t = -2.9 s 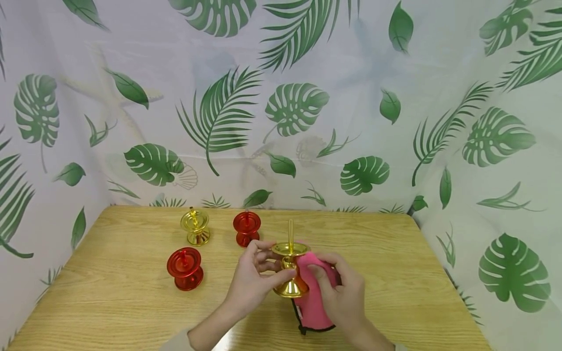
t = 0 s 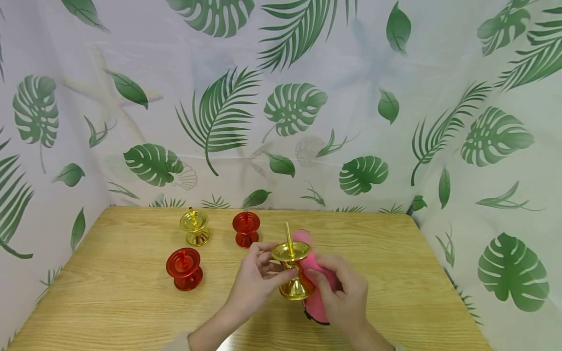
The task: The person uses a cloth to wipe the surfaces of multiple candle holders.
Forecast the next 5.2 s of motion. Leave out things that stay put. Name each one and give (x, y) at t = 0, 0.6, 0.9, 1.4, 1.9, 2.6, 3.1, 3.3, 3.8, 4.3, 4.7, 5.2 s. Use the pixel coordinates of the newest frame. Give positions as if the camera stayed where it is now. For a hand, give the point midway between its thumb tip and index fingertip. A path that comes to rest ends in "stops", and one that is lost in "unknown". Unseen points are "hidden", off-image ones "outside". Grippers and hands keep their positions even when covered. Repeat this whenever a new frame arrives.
gold candle holder: (293, 269) (291, 267) (294, 269) (291, 268) (286, 269) (260, 264) (244, 265) stops
pink cloth with black trim: (316, 281) (316, 283) (318, 292) (317, 284) (314, 282) (333, 291) (346, 292) stops
left hand: (296, 250) (294, 249) (297, 250) (295, 251) (292, 252) (267, 251) (252, 252) (250, 253) (247, 257) (221, 278) (183, 270) (199, 259)
right hand: (315, 259) (314, 259) (320, 249) (313, 261) (309, 264) (341, 247) (355, 247) (357, 248) stops

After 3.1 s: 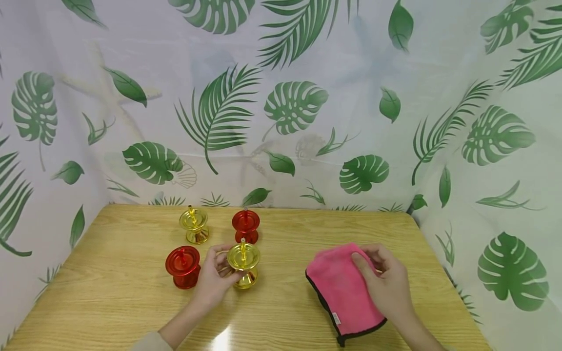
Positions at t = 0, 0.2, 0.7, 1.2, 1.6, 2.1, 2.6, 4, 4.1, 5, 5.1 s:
red candle holder: (184, 267) (184, 267) (184, 267) (184, 267) (184, 267) (184, 267) (185, 267) (211, 265) (220, 265) (282, 282) (285, 282)
pink cloth with black trim: (346, 292) (346, 292) (347, 293) (348, 294) (348, 294) (349, 295) (347, 295) (340, 293) (337, 293) (330, 299) (330, 300)
left hand: (251, 251) (250, 252) (247, 255) (221, 277) (183, 269) (199, 258) (202, 254) (234, 251) (243, 252) (300, 274) (301, 275)
right hand: (355, 247) (357, 248) (358, 249) (358, 249) (358, 249) (359, 250) (358, 250) (350, 249) (348, 249) (330, 254) (328, 256)

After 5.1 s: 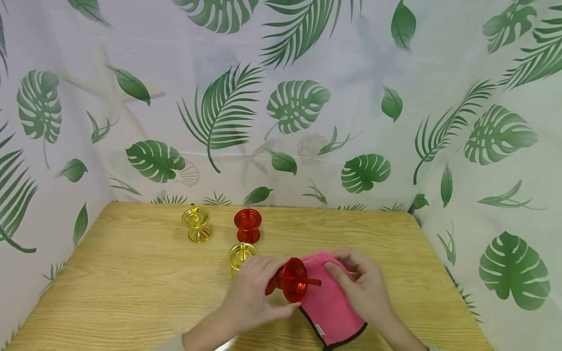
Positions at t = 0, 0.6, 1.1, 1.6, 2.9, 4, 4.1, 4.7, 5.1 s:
pink cloth with black trim: (332, 298) (330, 310) (317, 278) (317, 288) (319, 289) (335, 309) (335, 307) (318, 293) (312, 313)
left hand: (304, 273) (309, 279) (309, 282) (310, 281) (310, 284) (309, 279) (309, 276) stops
right hand: (330, 255) (313, 266) (308, 284) (307, 284) (311, 288) (332, 271) (334, 268) (318, 281) (308, 281)

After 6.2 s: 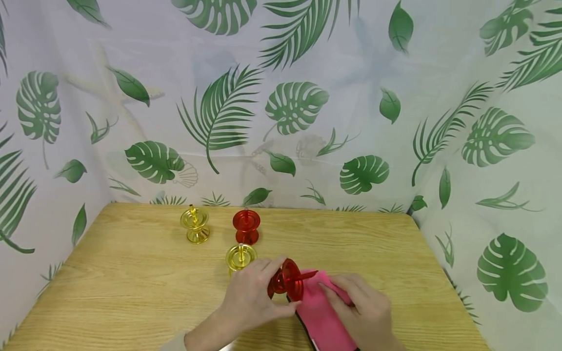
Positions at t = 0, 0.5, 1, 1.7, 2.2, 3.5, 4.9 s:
pink cloth with black trim: (326, 312) (314, 313) (314, 299) (314, 314) (326, 313) (320, 305) (321, 309)
left hand: (302, 273) (303, 275) (308, 281) (304, 277) (302, 275) (296, 256) (299, 263)
right hand: (327, 277) (307, 288) (315, 290) (308, 286) (326, 276) (328, 274) (312, 270)

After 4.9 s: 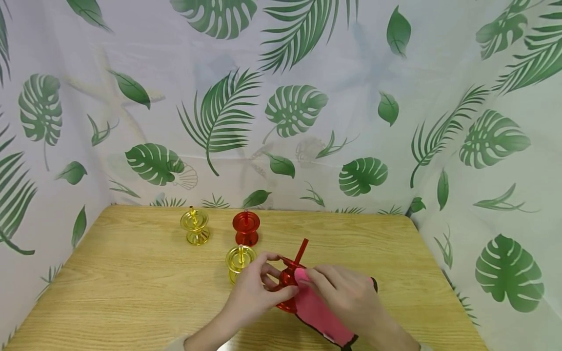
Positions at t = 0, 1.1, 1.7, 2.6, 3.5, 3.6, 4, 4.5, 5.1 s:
red candle holder: (289, 282) (287, 278) (287, 279) (287, 272) (299, 299) (299, 300) (301, 301) (293, 292) (297, 296)
pink cloth with black trim: (321, 309) (319, 303) (317, 311) (327, 304) (328, 297) (329, 298) (321, 286) (318, 270) (318, 292)
left hand: (299, 264) (296, 261) (299, 262) (296, 263) (307, 289) (307, 289) (306, 291) (303, 284) (302, 287)
right hand: (312, 270) (317, 268) (312, 274) (335, 263) (318, 258) (318, 260) (320, 270) (320, 284) (313, 272)

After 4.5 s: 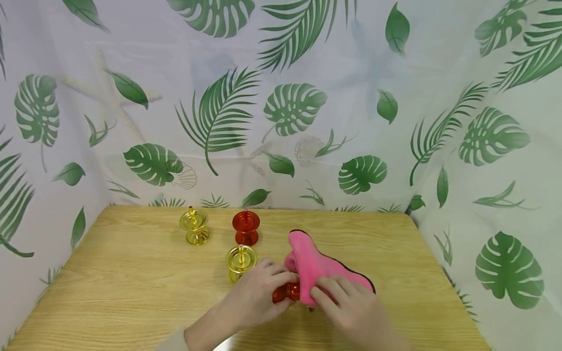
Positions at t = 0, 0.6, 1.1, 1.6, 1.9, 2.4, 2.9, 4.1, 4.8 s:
red candle holder: (293, 292) (297, 295) (299, 297) (297, 295) (293, 294) (296, 294) (293, 285) (295, 265) (298, 271)
pink cloth with black trim: (318, 269) (319, 291) (334, 303) (311, 275) (311, 269) (315, 279) (326, 286) (316, 296) (320, 296)
left hand: (303, 283) (303, 286) (306, 289) (304, 286) (302, 286) (302, 286) (300, 277) (302, 247) (303, 251)
right hand: (320, 283) (313, 271) (312, 263) (313, 271) (313, 286) (317, 272) (338, 244) (332, 251) (329, 252)

